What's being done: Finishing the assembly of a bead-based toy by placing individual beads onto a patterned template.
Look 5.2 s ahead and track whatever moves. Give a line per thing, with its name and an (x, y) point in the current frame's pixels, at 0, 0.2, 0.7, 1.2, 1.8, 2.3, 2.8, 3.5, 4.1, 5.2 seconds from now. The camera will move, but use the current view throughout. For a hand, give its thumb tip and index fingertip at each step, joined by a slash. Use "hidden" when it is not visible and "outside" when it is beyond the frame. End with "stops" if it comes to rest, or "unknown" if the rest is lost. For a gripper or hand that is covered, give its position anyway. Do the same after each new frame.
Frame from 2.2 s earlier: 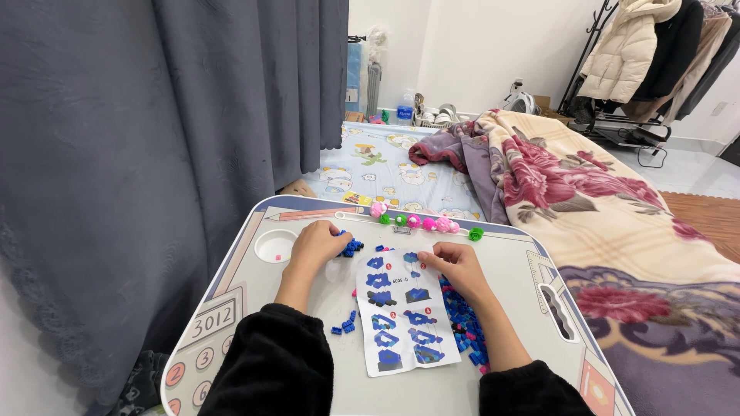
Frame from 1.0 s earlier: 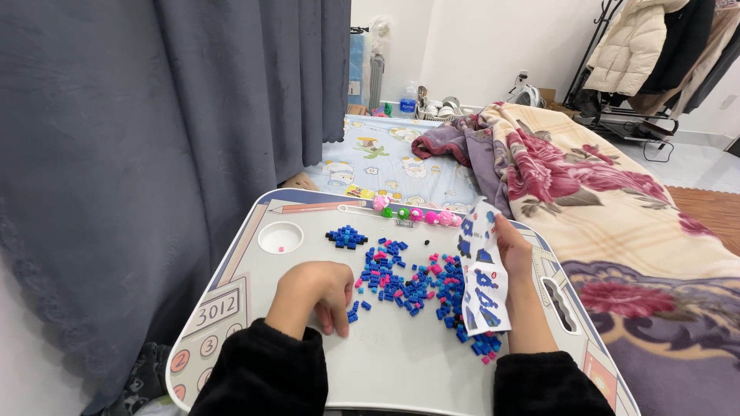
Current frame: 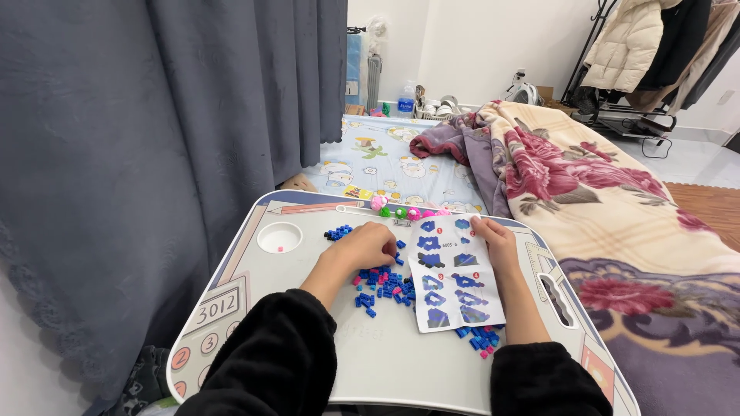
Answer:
paper instruction sheet: (453, 273) (466, 265) (455, 270) (458, 266) (456, 268) (454, 268) (428, 262) (410, 299) (403, 305) (406, 304)
left hand: (390, 263)/(390, 257) (388, 263)/(387, 256) (399, 282)/(399, 278) (405, 280)/(405, 272) (401, 290)/(408, 287) (408, 298)/(409, 291) (383, 261)/(384, 259) (399, 235)/(397, 233) (402, 237)/(400, 234) (412, 237)/(410, 235)
right hand: (475, 218)/(471, 229) (493, 216)/(483, 222) (475, 221)/(471, 233) (482, 218)/(477, 228) (479, 219)/(476, 231) (476, 219)/(473, 231) (460, 221)/(458, 235) (426, 253)/(435, 261) (418, 254)/(427, 259) (423, 237)/(417, 228)

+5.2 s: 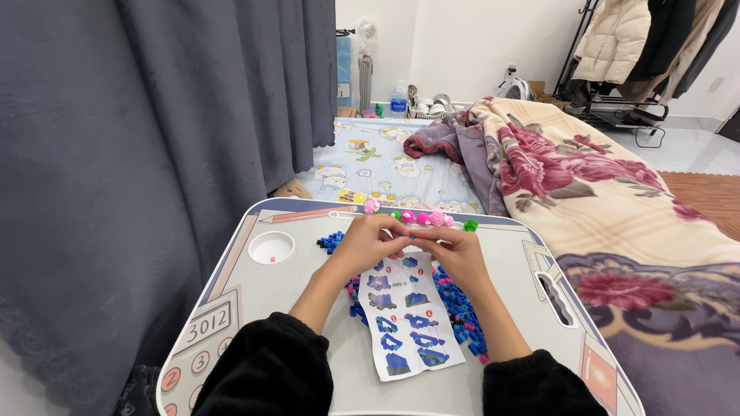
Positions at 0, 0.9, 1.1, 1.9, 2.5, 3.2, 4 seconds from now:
left hand: (409, 243)/(407, 239) (399, 242)/(402, 234) (402, 239)/(403, 224) (403, 242)/(403, 232) stops

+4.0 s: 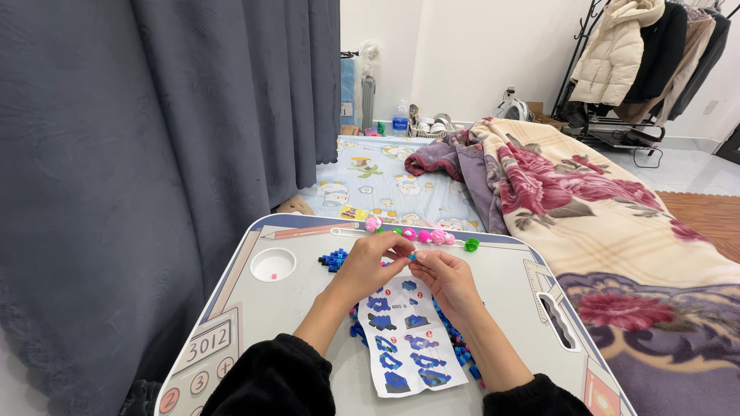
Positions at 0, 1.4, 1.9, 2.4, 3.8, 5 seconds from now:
right hand: (424, 255)/(416, 257) (423, 256)/(415, 255) (421, 259)/(428, 251) (432, 256)/(421, 247) (436, 272)/(433, 264) (430, 259)/(420, 260)

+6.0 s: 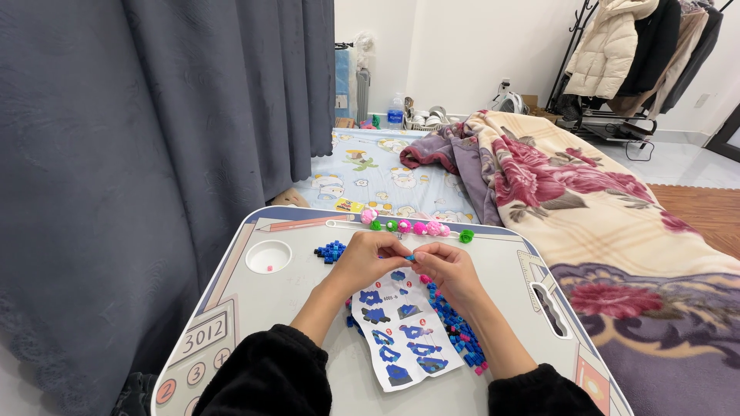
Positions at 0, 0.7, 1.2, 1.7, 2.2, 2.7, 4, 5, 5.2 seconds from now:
small light-blue brick assembly: (409, 258) (410, 254) (409, 252) (409, 253) (412, 250) (397, 237) (407, 256) stops
left hand: (408, 263)/(408, 255) (407, 257)/(405, 254) (407, 257)/(405, 254) (407, 260)/(403, 257) (407, 253)/(402, 250) (393, 236)/(396, 231) (405, 265)/(406, 247) stops
right hand: (421, 254)/(417, 252) (417, 258)/(413, 251) (416, 256)/(413, 249) (416, 257)/(412, 243) (420, 250)/(415, 236) (423, 277)/(421, 271) (420, 254)/(411, 253) stops

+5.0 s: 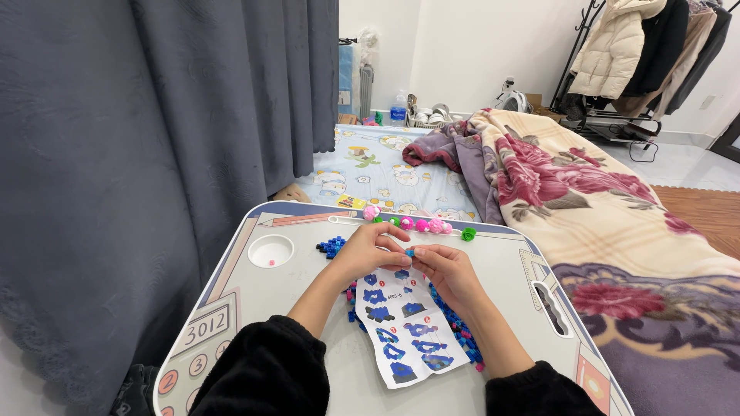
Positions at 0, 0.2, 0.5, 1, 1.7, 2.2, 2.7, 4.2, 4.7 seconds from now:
small light-blue brick assembly: (409, 253) (410, 254) (409, 254) (409, 254) (412, 250) (400, 241) (402, 249) (408, 255) (407, 255)
left hand: (407, 262)/(408, 241) (408, 261)/(408, 240) (407, 262)/(408, 240) (407, 264)/(408, 240) (408, 259)/(410, 241) (403, 247)/(399, 241) (402, 254)/(401, 249) (407, 264)/(405, 261) (406, 266)/(404, 260)
right hand: (422, 251)/(414, 251) (423, 251)/(414, 252) (423, 251)/(414, 253) (420, 252)/(414, 253) (426, 256)/(424, 236) (436, 282)/(438, 277) (435, 253)/(431, 250) (421, 250)/(409, 252) (419, 251)/(408, 252)

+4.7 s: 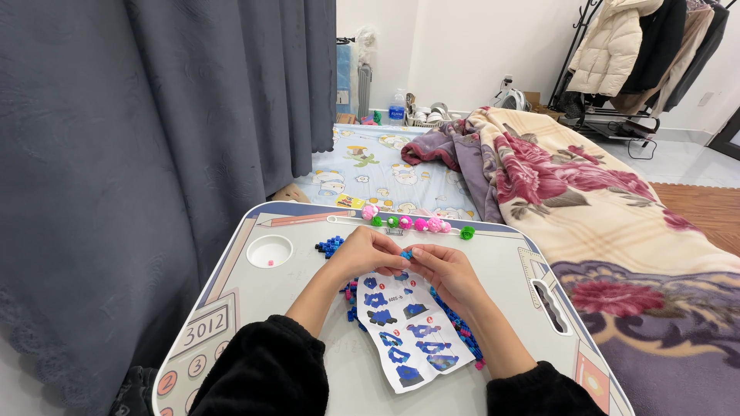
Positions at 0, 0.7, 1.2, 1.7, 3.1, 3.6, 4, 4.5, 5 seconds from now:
left hand: (405, 264)/(403, 259) (405, 264)/(403, 260) (409, 260)/(405, 256) (408, 250)/(406, 243) stops
right hand: (419, 249)/(407, 251) (419, 250)/(408, 251) (418, 250)/(408, 244) (416, 257)/(415, 251) (428, 251)/(428, 247) (426, 249)/(420, 244) (424, 251)/(414, 253) stops

